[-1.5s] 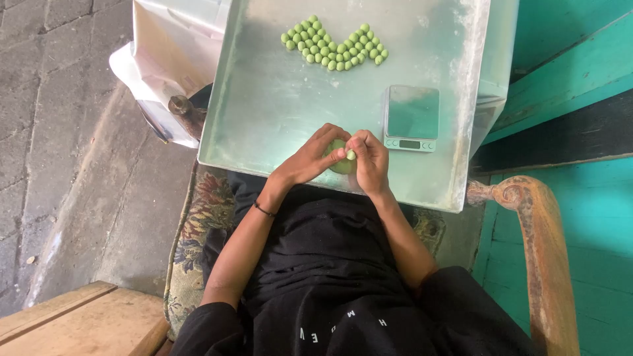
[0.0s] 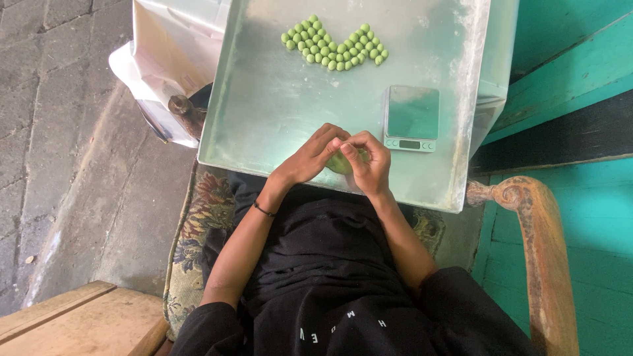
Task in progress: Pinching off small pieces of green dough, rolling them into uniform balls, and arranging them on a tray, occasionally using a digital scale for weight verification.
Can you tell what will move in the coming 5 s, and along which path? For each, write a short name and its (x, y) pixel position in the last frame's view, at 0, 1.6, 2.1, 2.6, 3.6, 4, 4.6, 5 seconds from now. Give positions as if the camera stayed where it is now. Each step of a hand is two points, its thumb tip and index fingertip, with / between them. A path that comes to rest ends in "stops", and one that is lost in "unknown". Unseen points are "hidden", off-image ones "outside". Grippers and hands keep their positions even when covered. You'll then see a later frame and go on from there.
left hand: (342, 138)/(351, 142) (266, 152)/(338, 119) (273, 153)/(334, 118) (273, 159)/(334, 128) (276, 177)/(332, 139) (295, 190)/(342, 141) (264, 179)/(316, 130) (242, 195)/(299, 138)
right hand: (343, 144)/(343, 144) (298, 269)/(261, 209) (301, 277)/(255, 216) (306, 277)/(259, 221) (319, 310)/(262, 248) (325, 321)/(262, 254) (314, 307)/(260, 246) (308, 297)/(258, 230)

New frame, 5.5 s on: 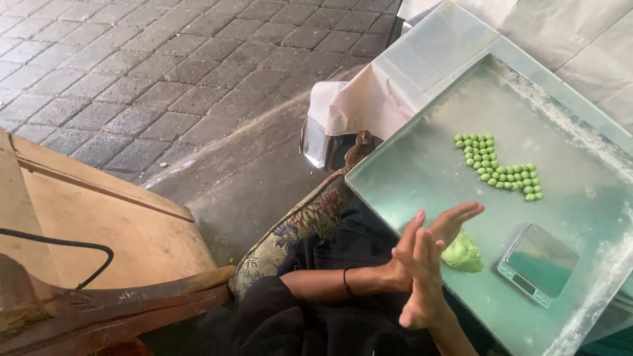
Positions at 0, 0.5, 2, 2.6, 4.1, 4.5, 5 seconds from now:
small green dough ball: hidden hidden (420, 246) (475, 185) (478, 169) stops
left hand: (427, 222)/(476, 206) (429, 216)/(484, 218) (427, 213)/(449, 211) (414, 205)/(442, 208) (425, 206)/(449, 212) (456, 256)/(467, 241) (457, 254)/(468, 244)
right hand: (405, 322)/(398, 248) (405, 325)/(400, 250) (423, 250)/(429, 241) (472, 190)/(478, 193) (494, 183)/(496, 179) (477, 260)/(483, 249) (466, 262)/(477, 256)

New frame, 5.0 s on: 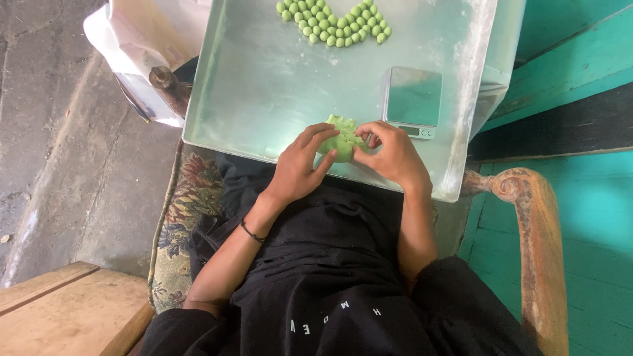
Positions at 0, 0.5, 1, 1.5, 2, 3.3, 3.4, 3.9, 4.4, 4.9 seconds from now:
small green dough piece: hidden hidden hidden hidden hidden (370, 139) (370, 140) (378, 140) (413, 104) (415, 100)
right hand: (350, 150)/(358, 136) (352, 147)/(351, 134) (350, 148)/(359, 143) (351, 149)/(359, 141) (357, 144)/(363, 138) (369, 147)/(366, 133) (366, 146)/(365, 135) (375, 142)/(372, 140) (415, 107)/(420, 104) (367, 140)/(368, 132)

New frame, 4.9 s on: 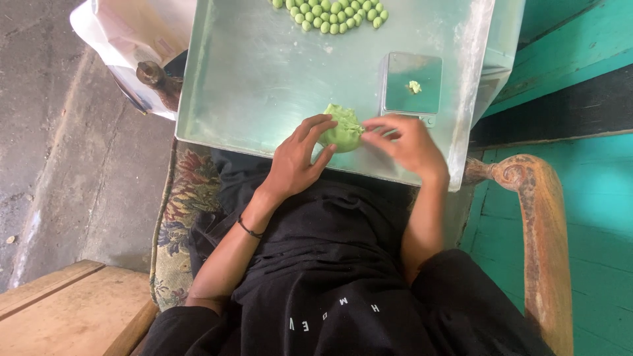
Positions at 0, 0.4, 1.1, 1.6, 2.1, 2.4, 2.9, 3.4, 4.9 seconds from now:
small green dough piece: (413, 87) (413, 87) (413, 87) (413, 87) (397, 93) (338, 127) (317, 134) (319, 142) (320, 156)
left hand: (333, 146)/(337, 126) (333, 146)/(337, 126) (332, 146)/(336, 126) (333, 146)/(337, 126) (334, 146)/(338, 125) (330, 141)/(337, 120) (317, 135)/(318, 129) (313, 140)/(306, 136) (322, 157)/(314, 153)
right hand: (364, 130)/(365, 122) (359, 131)/(359, 127) (373, 124)/(372, 131) (428, 88)/(429, 86) (395, 98)/(398, 90) (336, 127)/(334, 120) (314, 147)/(318, 132) (315, 153)/(323, 147) (320, 159)/(324, 153)

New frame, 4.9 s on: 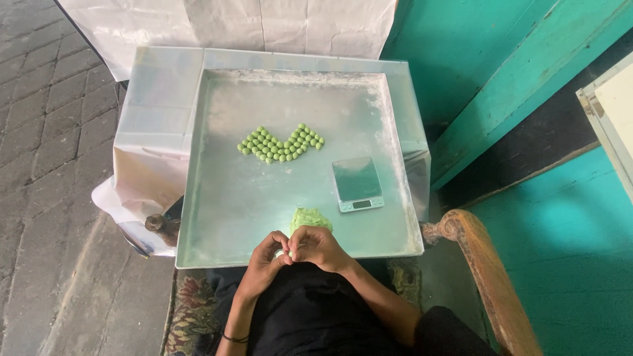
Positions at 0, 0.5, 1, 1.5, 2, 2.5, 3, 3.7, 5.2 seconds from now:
small green dough piece: (289, 253) (287, 247) (291, 255) (288, 249) (289, 251) (288, 251) (288, 247) (288, 246) (295, 238)
left hand: (292, 254)/(287, 252) (287, 248)/(288, 248) (288, 251)/(284, 249) (291, 255)/(285, 248) (293, 258)/(287, 248) (292, 253)/(285, 248) (290, 251)/(285, 249) (286, 245)/(283, 245) (274, 209)/(290, 198)
right hand: (290, 256)/(293, 251) (289, 249)/(287, 245) (290, 262)/(298, 255) (288, 252)/(290, 247) (289, 251)/(290, 248) (290, 248)/(292, 244) (288, 249)/(291, 245) (288, 249)/(293, 242) (301, 234)/(301, 233)

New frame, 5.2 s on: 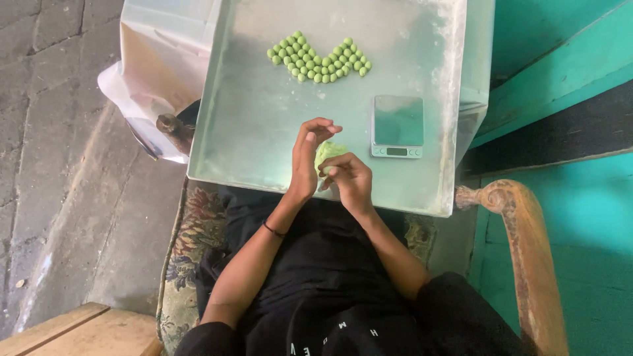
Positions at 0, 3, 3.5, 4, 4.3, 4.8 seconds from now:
left hand: (310, 135)/(330, 125) (288, 231)/(308, 153) (292, 220)/(306, 151) (290, 243)/(276, 162) (285, 166)/(336, 148) (264, 179)/(266, 156)
right hand: (330, 169)/(329, 167) (294, 254)/(241, 179) (306, 245)/(247, 175) (297, 270)/(238, 200) (289, 280)/(231, 215) (289, 283)/(231, 227)

